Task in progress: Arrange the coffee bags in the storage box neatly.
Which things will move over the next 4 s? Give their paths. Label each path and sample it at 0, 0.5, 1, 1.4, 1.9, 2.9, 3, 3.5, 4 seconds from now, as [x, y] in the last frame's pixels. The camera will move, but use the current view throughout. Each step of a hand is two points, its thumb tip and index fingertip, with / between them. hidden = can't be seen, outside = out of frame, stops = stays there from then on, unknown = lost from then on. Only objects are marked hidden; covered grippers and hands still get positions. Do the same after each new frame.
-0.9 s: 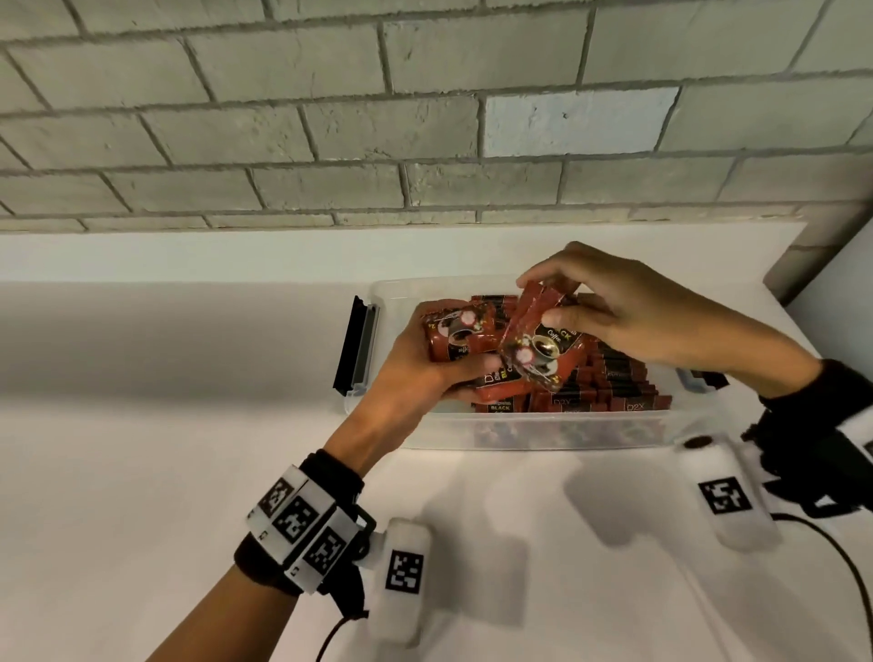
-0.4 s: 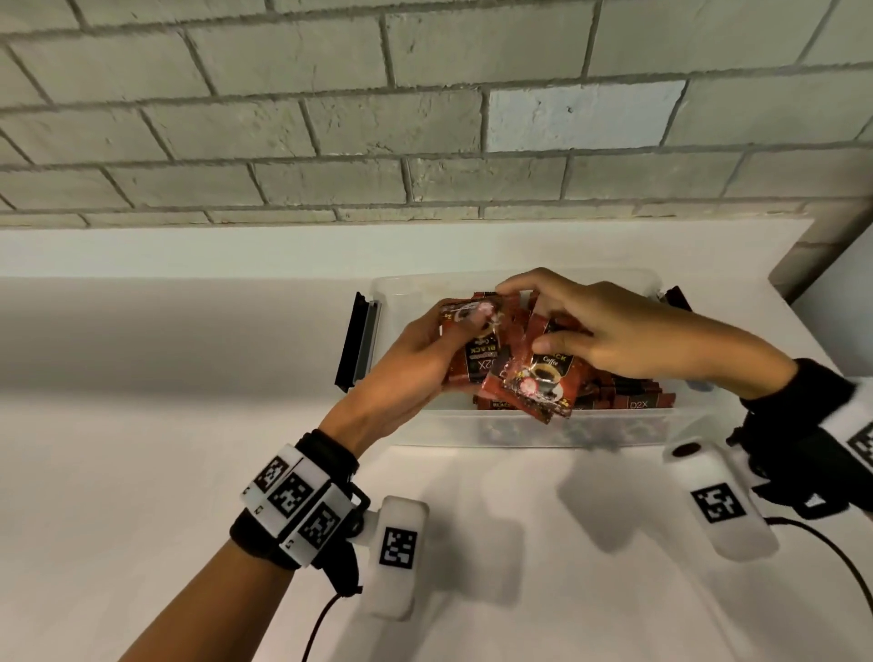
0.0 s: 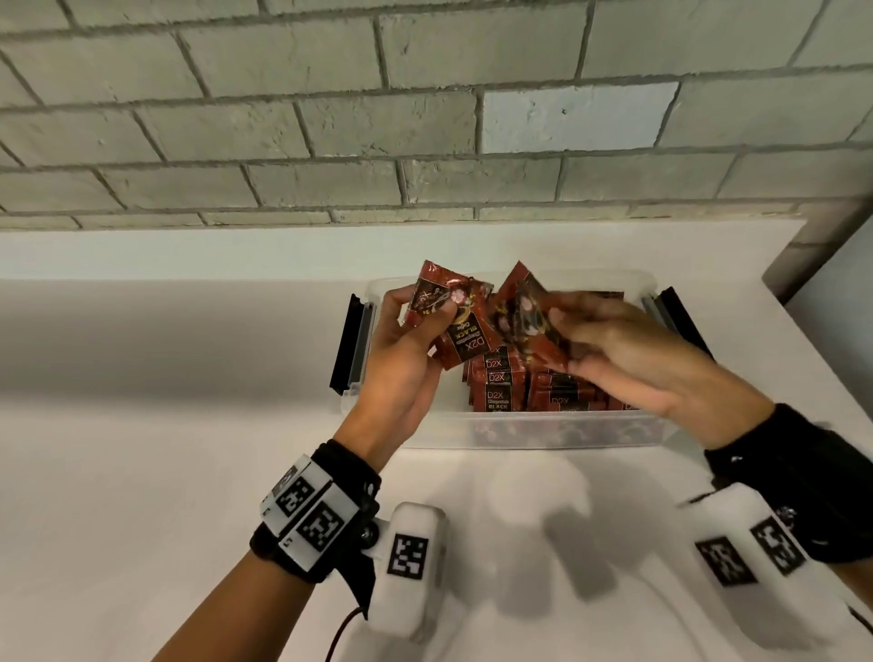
bunch of red coffee bags: [488, 317] [483, 324] [486, 309] [486, 306] [481, 278] [493, 309] [502, 351] [490, 390] [494, 386]
left hand: [455, 305]/[439, 292] [443, 284]/[503, 289] [450, 317]/[447, 304] [493, 312]/[493, 294] [496, 308]/[503, 283] [491, 344]/[485, 341] [476, 371]/[457, 340] [462, 415]/[463, 417] [491, 398]/[466, 374]
right hand: [549, 319]/[530, 301] [503, 327]/[493, 314] [526, 312]/[509, 298] [496, 291]/[490, 259] [489, 258]/[491, 214] [504, 325]/[488, 307] [512, 354]/[497, 337] [492, 396]/[481, 373] [504, 398]/[485, 353]

